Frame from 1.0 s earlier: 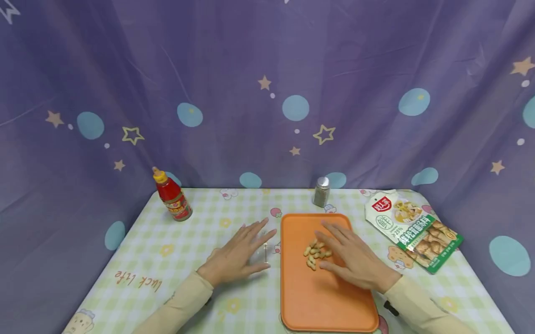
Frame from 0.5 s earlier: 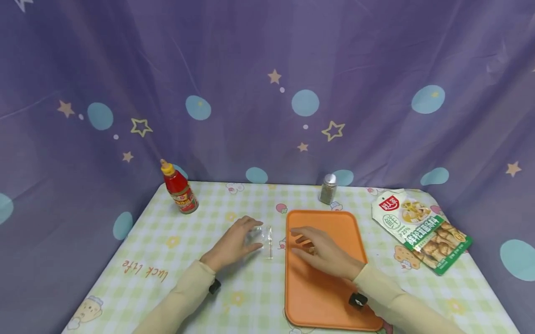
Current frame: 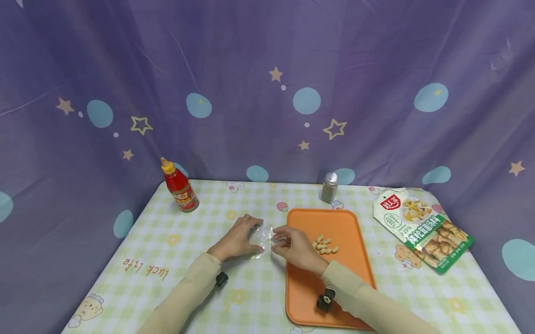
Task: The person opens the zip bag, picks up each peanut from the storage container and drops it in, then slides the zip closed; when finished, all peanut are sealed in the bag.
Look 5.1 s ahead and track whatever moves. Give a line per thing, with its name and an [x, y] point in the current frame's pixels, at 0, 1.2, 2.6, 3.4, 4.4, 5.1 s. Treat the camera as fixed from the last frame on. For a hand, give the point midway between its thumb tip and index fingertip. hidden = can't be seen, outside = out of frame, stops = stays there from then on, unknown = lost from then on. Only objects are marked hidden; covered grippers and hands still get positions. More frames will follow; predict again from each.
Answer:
right hand: [266, 240] [261, 239] [255, 241] [255, 239] [260, 234] [261, 229]

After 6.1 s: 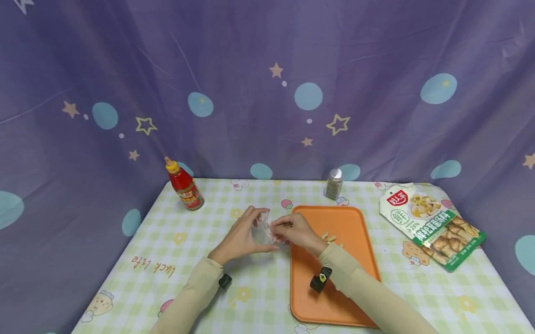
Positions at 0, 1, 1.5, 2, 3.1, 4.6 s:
right hand: [264, 228] [267, 230] [269, 226] [284, 223] [330, 235] [310, 236]

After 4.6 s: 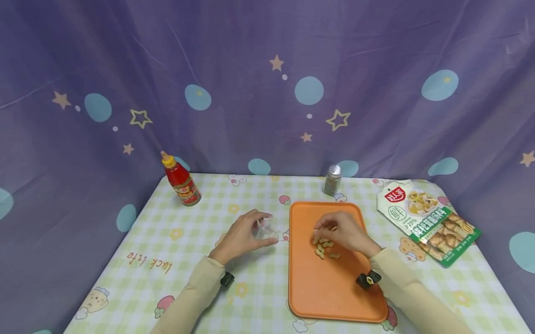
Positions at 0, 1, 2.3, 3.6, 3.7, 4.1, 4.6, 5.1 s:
right hand: [309, 232] [270, 228] [264, 225] [303, 220] [308, 222] [323, 231] stops

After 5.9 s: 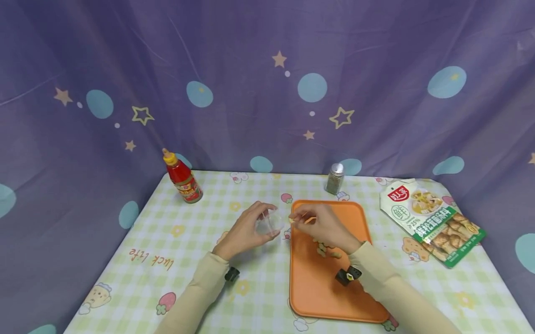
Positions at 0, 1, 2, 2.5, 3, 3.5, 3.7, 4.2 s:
peanut in shell: [292, 221] [276, 222] hidden hidden hidden hidden hidden hidden
peanut in shell: [336, 255] [336, 255] [336, 255] [336, 255] [334, 254] [318, 241] [309, 235] [287, 224]
right hand: [285, 222] [271, 223] [320, 243] [328, 255] [328, 255] [313, 244] [302, 237] [279, 226]

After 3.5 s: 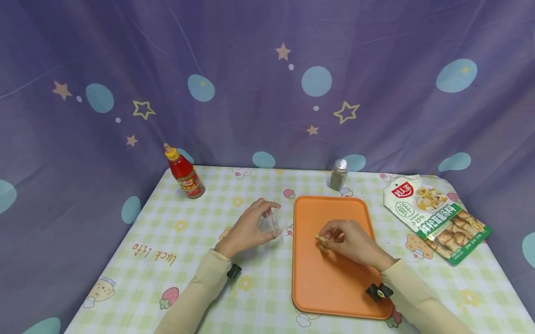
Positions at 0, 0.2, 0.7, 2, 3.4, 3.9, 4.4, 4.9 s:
peanut in shell: [321, 238] [312, 233] [290, 221] hidden hidden hidden hidden hidden
peanut in shell: hidden hidden hidden hidden [331, 244] [314, 233] [285, 226] [278, 227]
right hand: [316, 241] [305, 234] [282, 224] [296, 226] [327, 245] [306, 235] [278, 228] [274, 227]

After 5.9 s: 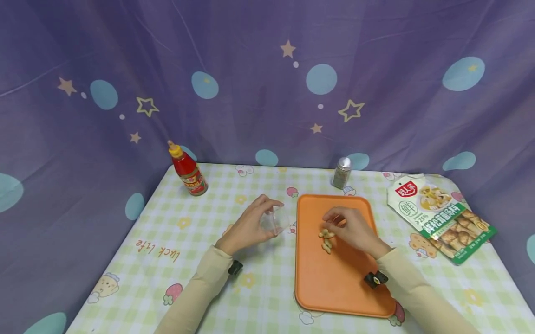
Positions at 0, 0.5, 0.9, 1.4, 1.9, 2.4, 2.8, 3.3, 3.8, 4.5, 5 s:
peanut in shell: [330, 226] [330, 226] [330, 225] [328, 225] [319, 220] [293, 219] [283, 218] hidden hidden hidden hidden
right hand: [318, 223] [325, 226] [322, 226] [321, 226] [310, 222] [285, 222] [276, 220] [276, 221] [291, 219] [321, 231] [321, 236]

